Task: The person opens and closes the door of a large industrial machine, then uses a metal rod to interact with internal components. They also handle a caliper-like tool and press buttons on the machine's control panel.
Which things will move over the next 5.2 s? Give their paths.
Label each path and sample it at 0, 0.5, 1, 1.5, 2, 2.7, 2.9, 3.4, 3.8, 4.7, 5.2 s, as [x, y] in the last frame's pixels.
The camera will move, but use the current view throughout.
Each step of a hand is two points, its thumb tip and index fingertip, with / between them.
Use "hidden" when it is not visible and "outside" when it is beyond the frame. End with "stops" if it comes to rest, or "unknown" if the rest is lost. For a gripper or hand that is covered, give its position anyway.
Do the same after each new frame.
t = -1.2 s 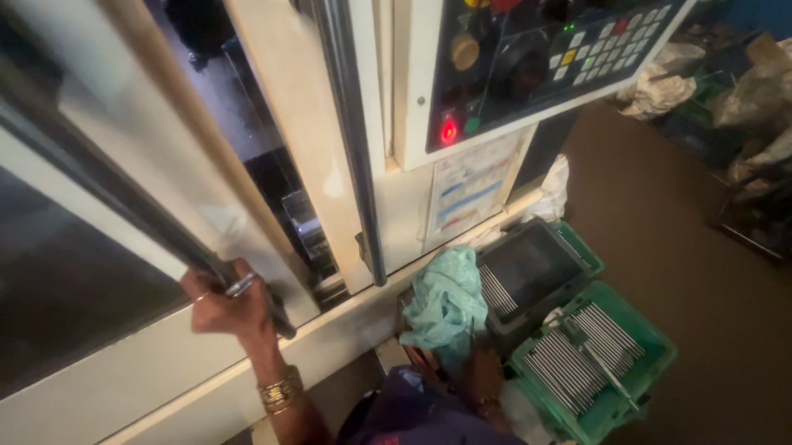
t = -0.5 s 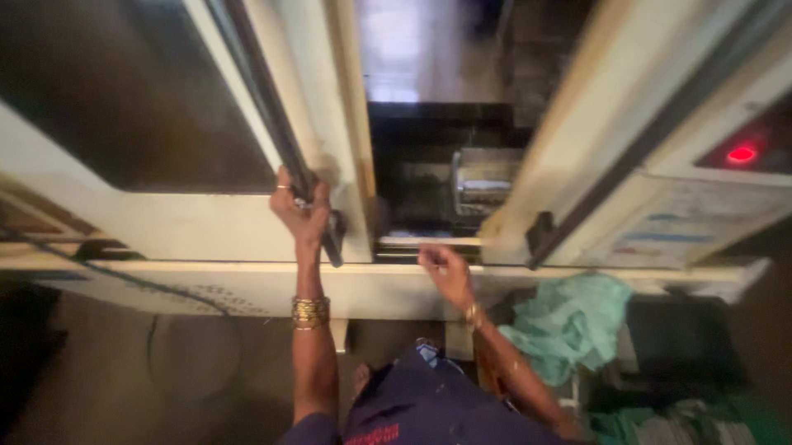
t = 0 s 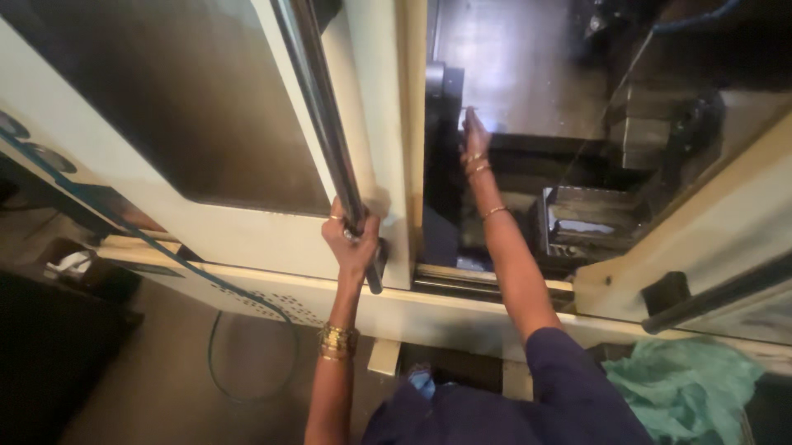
sliding machine door with window: [247, 130] [222, 122] [221, 130] [216, 148] [217, 150] [217, 150] [232, 151] [263, 157] [312, 167] [439, 124] [474, 116]
thin metal rod: [465, 110] [505, 110] [492, 120] [496, 111] [488, 114] [490, 115] [490, 112] hidden hidden hidden hidden
light green cloth: [683, 389] [683, 389] [683, 389] [683, 389] [683, 389] [683, 389] [683, 389] [683, 389] [683, 389] [683, 389] [681, 365]
shiny steel pin: [351, 234] [334, 233] [324, 226] [327, 230] [326, 232] [327, 232] [329, 230] [327, 221] [327, 215] [527, 224] [581, 229]
left hand: [370, 212]/[362, 208] [355, 208]/[348, 210] [348, 206]/[341, 205] [347, 209]/[340, 210] [348, 211]/[341, 211] [350, 210]/[344, 211] [351, 212]/[345, 209] [335, 214]/[326, 206] [362, 206]/[348, 194] [555, 223]/[552, 217] [610, 224]/[604, 221]
right hand: [468, 107]/[466, 111] [507, 100]/[506, 100] [495, 119]/[494, 115] [514, 107]/[519, 105] [496, 114]/[499, 121] [495, 127]/[498, 114] [490, 133]/[499, 110] [565, 258]/[566, 245] outside [773, 304]/outside [640, 379]/[672, 344]

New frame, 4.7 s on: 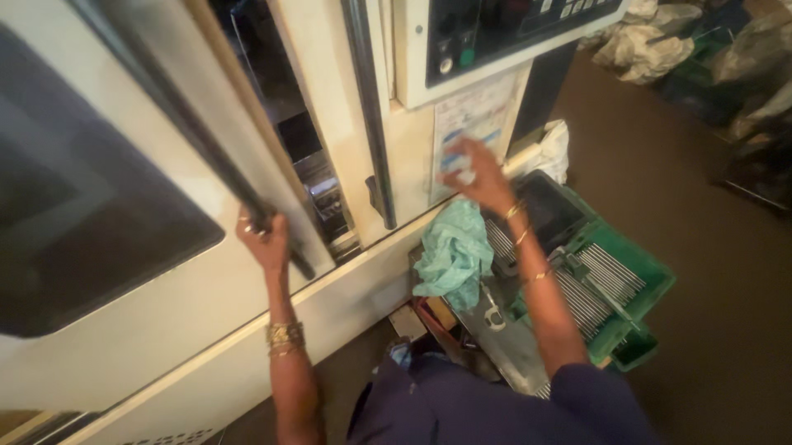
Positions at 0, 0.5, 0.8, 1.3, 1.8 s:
sliding machine door with window: [130, 185] [158, 160] [155, 168] [157, 176] [166, 183]
shiny steel pin: [255, 229] [298, 207] [293, 210] [302, 221] [367, 313]
left hand: [278, 214]/[270, 211] [317, 190]/[310, 191] [316, 195]/[310, 194] [317, 196]/[314, 207] [368, 302]/[373, 305]
right hand: [444, 181]/[452, 153] [442, 275]/[444, 238] [440, 269]/[437, 238] [438, 271]/[431, 249] [521, 258]/[548, 245]

